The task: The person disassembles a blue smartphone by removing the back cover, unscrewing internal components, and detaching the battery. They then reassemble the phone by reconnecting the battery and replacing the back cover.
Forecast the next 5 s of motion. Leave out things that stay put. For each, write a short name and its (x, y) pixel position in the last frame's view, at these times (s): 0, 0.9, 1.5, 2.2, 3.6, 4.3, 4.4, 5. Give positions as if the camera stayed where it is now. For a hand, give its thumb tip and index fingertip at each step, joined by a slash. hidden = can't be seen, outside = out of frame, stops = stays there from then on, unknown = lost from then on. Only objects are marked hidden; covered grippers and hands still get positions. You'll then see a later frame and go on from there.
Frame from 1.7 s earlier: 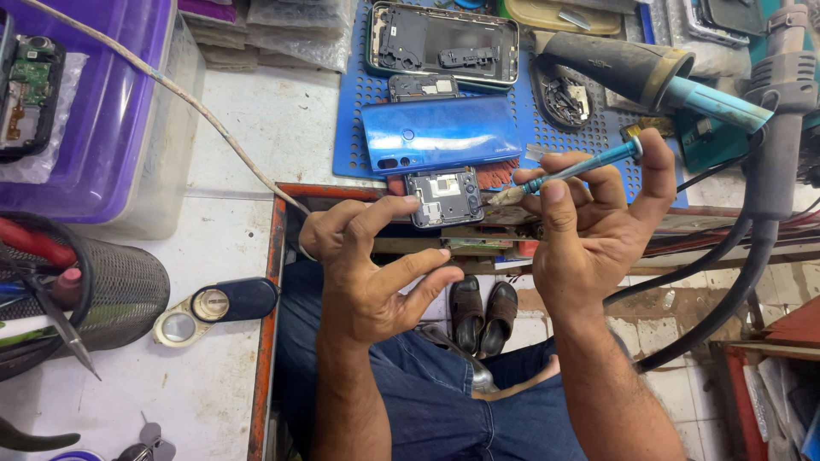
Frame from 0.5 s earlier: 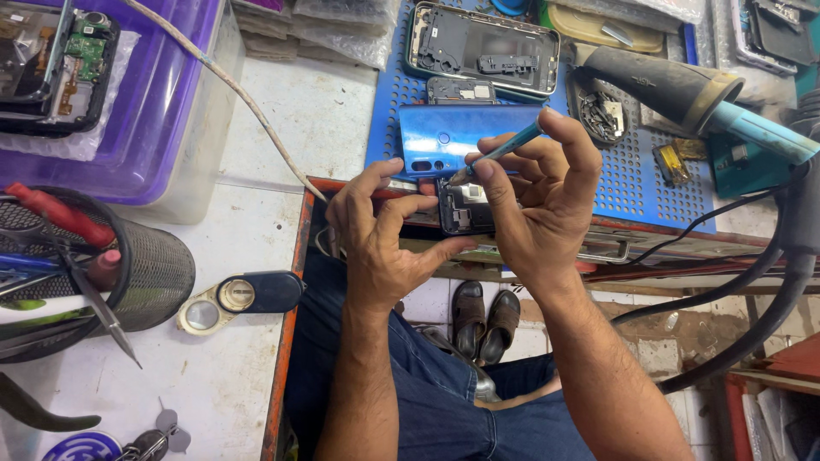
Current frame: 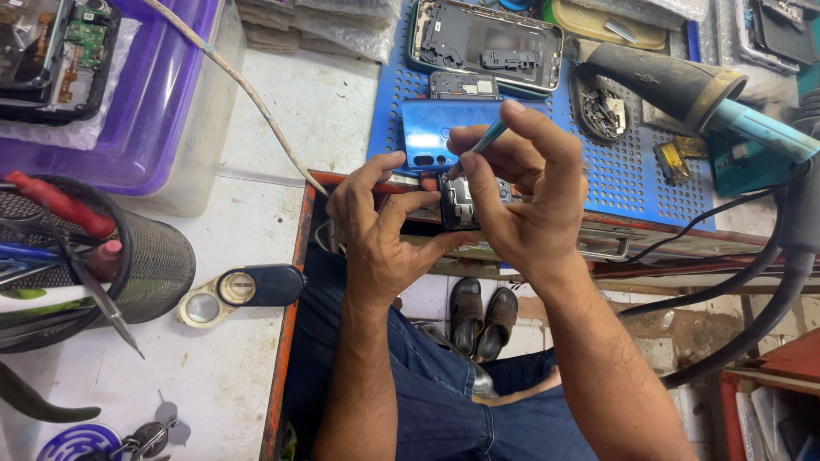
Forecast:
blue precision screwdriver: (484, 141) (484, 135) (472, 136) (473, 135) (519, 136) (515, 145) (510, 137) (534, 140)
left hand: (474, 240)/(429, 201) (477, 241)/(437, 180) (477, 241)/(439, 179) (477, 241)/(436, 180) (471, 243)/(434, 185) (471, 245)/(435, 186) (471, 243)/(434, 186) (476, 240)/(429, 189)
right hand: (463, 159)/(517, 105) (455, 158)/(507, 91) (448, 164)/(488, 92) (456, 173)/(508, 103) (477, 164)/(543, 99) (472, 157)/(533, 96) (484, 162)/(541, 103) (494, 160)/(562, 103)

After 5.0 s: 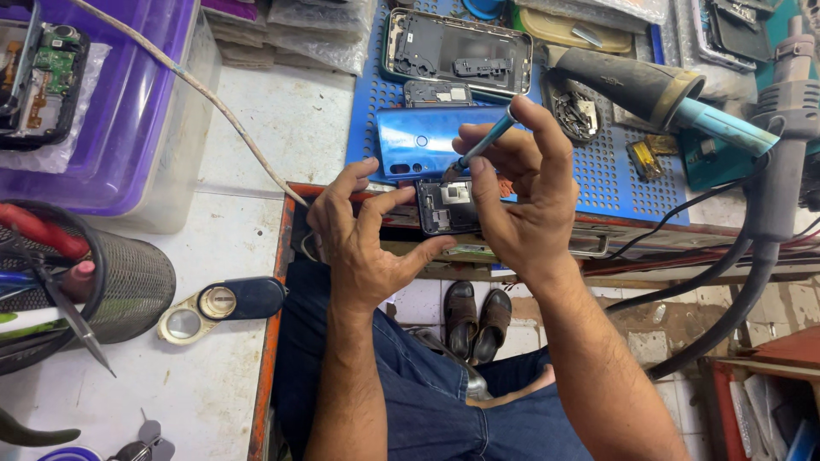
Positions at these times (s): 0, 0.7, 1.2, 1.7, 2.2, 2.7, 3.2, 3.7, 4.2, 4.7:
blue precision screwdriver: (483, 143) (495, 125) (517, 133) (688, 148) (614, 178) (607, 179) stops
small black pry tool: hidden hidden hidden hidden hidden hidden (553, 236) (498, 223) (480, 234) (472, 239)
left hand: (455, 243)/(406, 195) (456, 247)/(408, 192) (461, 246)/(412, 196) (459, 248)/(414, 195) (460, 248)/(416, 197) (457, 249)/(415, 198) (462, 253)/(417, 197) (458, 245)/(422, 209) (456, 246)/(422, 217) (455, 244)/(421, 217)
right hand: (465, 164)/(522, 107) (468, 177)/(533, 111) (481, 161)/(546, 101) (646, 165)/(724, 143) (617, 189)/(619, 190) (554, 220)/(565, 178) (578, 222)/(586, 212) (505, 236)/(504, 207) (493, 237)/(485, 221) (483, 252)/(476, 242)

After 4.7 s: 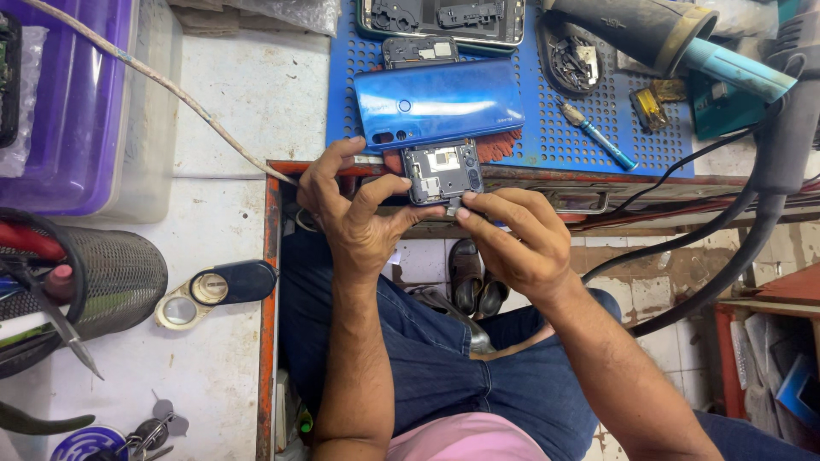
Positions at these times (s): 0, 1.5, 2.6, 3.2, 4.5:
black motherboard cover plate: (442, 172) (442, 168) (401, 143) (304, 87) (298, 86)
small black pry tool: (456, 205) (517, 164) (525, 149) (505, 165) (443, 120)
left hand: (441, 210)/(404, 184) (442, 197)/(427, 185) (398, 178)/(377, 170) (304, 108)/(289, 109) (322, 115)/(300, 103)
right hand: (469, 218)/(460, 209) (514, 175)/(527, 161) (495, 189)/(515, 149) (502, 188)/(506, 166) (471, 163)/(426, 128)

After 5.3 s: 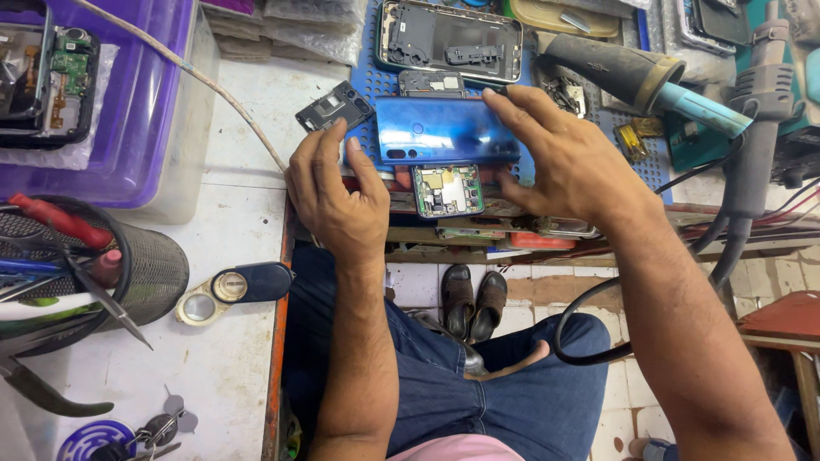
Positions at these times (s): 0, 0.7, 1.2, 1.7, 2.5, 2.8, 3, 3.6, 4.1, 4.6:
opened smartphone body: (447, 184) (447, 184) (447, 184) (447, 184) (447, 184) (447, 184) (435, 147) (474, 223) (451, 228) (469, 236)
blue phone back cover: (447, 129) (448, 93) (485, 53) (339, 115) (301, 113) stops
small black pry tool: (500, 91) hidden hidden hidden (544, 92) (531, 137) hidden hidden hidden hidden
black phone battery: hidden (436, 131) (436, 131) (436, 131) (436, 131) (436, 131) (435, 130) (497, 216) (457, 245) (467, 256)
left hand: (350, 140)/(337, 123) (344, 142)/(327, 122) (342, 154)/(317, 140) (338, 211)/(279, 197) (385, 221)/(348, 208) (468, 227)/(439, 214) (462, 214)/(439, 200) (395, 223)/(413, 203) (390, 207)/(479, 176) (419, 215)/(489, 210)
right hand: (505, 181)/(490, 90) (514, 133)/(501, 98) (562, 59)/(553, 58) (411, 89)/(399, 97) (545, 97)/(557, 74) (535, 144)/(537, 135) (533, 148)/(538, 129) (543, 191)/(516, 181) (493, 264)/(500, 244) (489, 228)/(493, 209)

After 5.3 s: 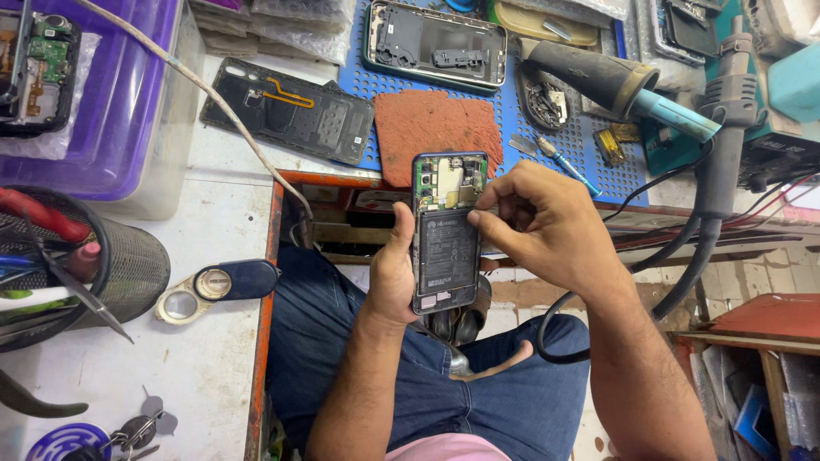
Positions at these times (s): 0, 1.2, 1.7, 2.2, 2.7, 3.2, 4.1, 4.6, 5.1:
opened smartphone body: (447, 232) (450, 178) (437, 204) (404, 211) (414, 207) (407, 211) (420, 211) (421, 206) (416, 216)
thin metal spudger: (87, 295) hidden (253, 125) (571, 204) (568, 256) (526, 277) (552, 243) (545, 259) (627, 243)
black phone battery: (447, 250) hidden (440, 227) (411, 228) (422, 227) (418, 230) (431, 230) (440, 238) (540, 191)
left hand: (394, 204)/(478, 201) (403, 205)/(448, 185) (386, 191)/(441, 182) (338, 189)/(426, 158) (346, 186)/(433, 150) (344, 201)/(422, 150) (352, 203)/(443, 163) (371, 211)/(439, 170) (345, 199)/(430, 159)
right hand: (480, 218)/(493, 207) (122, 345)/outside (255, 78)/outside (618, 188)/(639, 163) (612, 262)/(634, 248) (559, 287)/(579, 267) (533, 244)/(529, 231) (486, 258)/(507, 250) (574, 218)/(596, 221)

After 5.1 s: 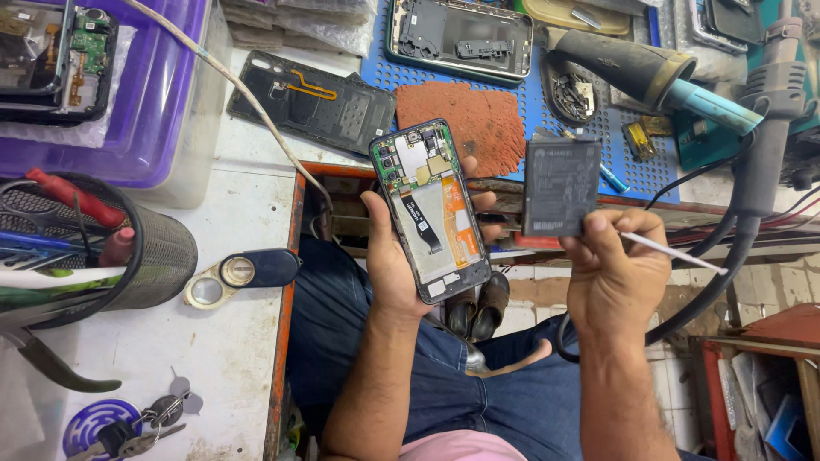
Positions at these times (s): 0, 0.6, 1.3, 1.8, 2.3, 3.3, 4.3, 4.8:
opened smartphone body: (430, 211) (415, 215) (453, 236) (455, 237) (458, 241) (436, 227) (474, 214) (472, 219)
thin metal spudger: (653, 245) (566, 111) (496, 243) (493, 239) (483, 222) (525, 315) (557, 262) (567, 258)
black phone battery: (561, 188) (452, 130) stops
left hand: (359, 193)/(447, 153) (345, 203)/(423, 153) (401, 218)/(479, 191) (407, 226)/(482, 199) (407, 223)/(485, 210) (406, 220)/(436, 168) (449, 232)/(423, 164) (442, 224)/(417, 156)
right hand: (596, 217)/(619, 220) (500, 114)/(518, 116) (453, 232)/(461, 210) (459, 233)/(462, 210) (464, 237)/(475, 219) (484, 306)/(501, 270) (519, 270)/(509, 246) (543, 269)/(513, 246)

